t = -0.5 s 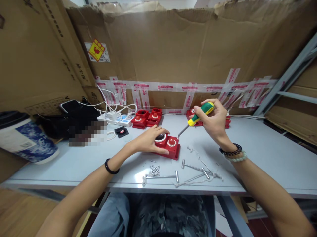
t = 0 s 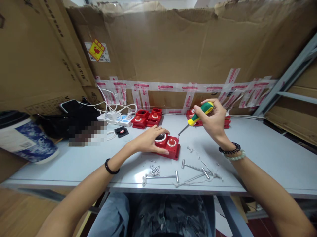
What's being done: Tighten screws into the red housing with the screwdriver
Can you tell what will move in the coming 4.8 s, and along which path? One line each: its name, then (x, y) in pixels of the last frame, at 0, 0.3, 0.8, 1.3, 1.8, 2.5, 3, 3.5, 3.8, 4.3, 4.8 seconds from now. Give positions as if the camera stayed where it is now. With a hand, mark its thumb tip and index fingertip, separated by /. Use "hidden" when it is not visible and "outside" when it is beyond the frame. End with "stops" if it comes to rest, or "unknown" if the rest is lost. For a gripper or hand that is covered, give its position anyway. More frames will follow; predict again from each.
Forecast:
green and yellow screwdriver: (197, 117) (193, 118) (192, 118) (184, 118) (182, 119) (180, 117) (184, 120) stops
right hand: (194, 107)/(202, 105) (190, 110)/(198, 106) (189, 109)/(196, 106) (182, 111)/(182, 103) (176, 116)/(178, 101) (179, 113)/(177, 101) (178, 113)/(180, 101) (180, 113)/(181, 101) (180, 115)/(181, 103) (178, 117)/(180, 105) (177, 116)/(180, 107)

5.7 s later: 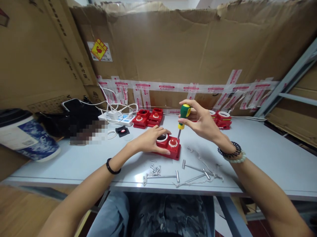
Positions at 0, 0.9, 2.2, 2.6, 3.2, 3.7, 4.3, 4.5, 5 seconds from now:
green and yellow screwdriver: (183, 118) (183, 118) (170, 139) (172, 138) (193, 123) stops
small silver screw: hidden hidden hidden (161, 165) (176, 148) stops
left hand: (171, 154)/(171, 136) (170, 154)/(171, 136) (169, 152)/(167, 140) unknown
right hand: (179, 120)/(180, 106) (175, 118)/(183, 106) (165, 139)/(168, 128) (166, 138)/(170, 126) (185, 122)/(192, 111) (186, 123)/(192, 111) (186, 124)/(193, 111) (184, 124)/(190, 113) (182, 123)/(189, 113)

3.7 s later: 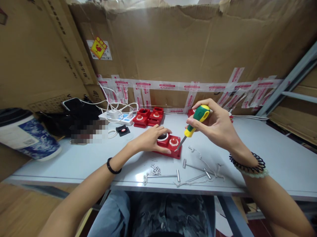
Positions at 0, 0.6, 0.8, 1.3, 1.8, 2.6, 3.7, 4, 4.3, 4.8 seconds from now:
green and yellow screwdriver: (194, 123) (195, 123) (193, 124) (192, 124) (193, 124) (192, 127) (192, 125) (191, 126) (183, 126) (182, 126)
right hand: (187, 123)/(194, 110) (187, 123)/(194, 110) (185, 124)/(192, 112) (184, 123)/(190, 113) (184, 122)/(192, 112) (182, 127)/(188, 115) (183, 121)/(191, 113) (181, 121)/(187, 112) (181, 127)/(175, 106) (182, 127)/(175, 108)

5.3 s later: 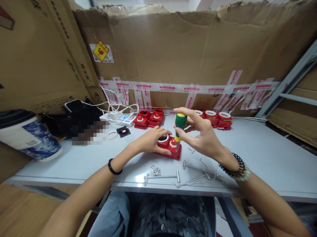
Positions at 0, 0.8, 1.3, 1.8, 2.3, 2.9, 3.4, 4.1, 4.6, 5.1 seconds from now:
green and yellow screwdriver: (179, 128) (185, 128) (185, 128) (181, 128) (184, 129) (182, 128) (182, 128) (184, 129) (185, 127) (218, 122)
red housing with white ring: (168, 146) (168, 146) (168, 146) (168, 146) (168, 146) (168, 146) (168, 146) (169, 146) (168, 145) (164, 139)
left hand: (171, 155)/(171, 137) (171, 155)/(172, 136) (171, 154)/(172, 136) (171, 155)/(172, 136) (171, 155)/(171, 137) (171, 155)/(172, 135) (171, 154)/(172, 137) (171, 154)/(172, 136) (169, 154)/(172, 135) (167, 140)/(165, 134)
right hand: (178, 130)/(174, 112) (179, 129)/(179, 113) (176, 129)/(180, 113) (174, 131)/(178, 113) (174, 129)/(178, 115) (172, 130)/(178, 117) (176, 133)/(180, 117) (182, 135)/(179, 117) (177, 131)/(184, 116) (208, 121)/(207, 115)

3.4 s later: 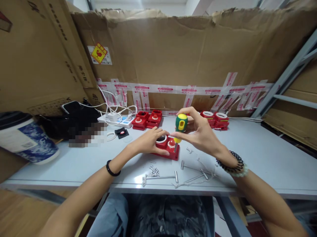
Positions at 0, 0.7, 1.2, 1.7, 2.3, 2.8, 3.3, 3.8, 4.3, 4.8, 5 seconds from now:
green and yellow screwdriver: (180, 129) (181, 130) (182, 127) (214, 123) (193, 143) (216, 127) (211, 133) (199, 144) (197, 144) (200, 140) (199, 141)
red housing with white ring: (166, 147) (167, 146) (166, 146) (162, 140) (160, 143) (158, 142) (157, 142) (154, 138) (154, 138) (155, 141) (159, 136)
small metal hammer with chain: (191, 169) (191, 169) (191, 169) (191, 169) (191, 169) (193, 161) (191, 159) stops
left hand: (169, 155)/(170, 137) (169, 154)/(170, 137) (167, 154)/(170, 136) (165, 140)/(163, 135) (164, 142)/(162, 130) (162, 139)/(159, 127) (165, 144)/(163, 127) (180, 144)/(178, 138) (179, 141)/(174, 142) (161, 143)/(159, 125) (158, 144)/(164, 123)
right hand: (174, 133)/(177, 118) (180, 136)/(176, 118) (175, 132)/(182, 117) (205, 121)/(204, 116) (193, 147)/(194, 146) (197, 118)/(201, 120) (194, 123)/(194, 123) (182, 136)/(181, 139) (178, 141)/(179, 144) (184, 138)/(181, 139) (183, 138)/(181, 138)

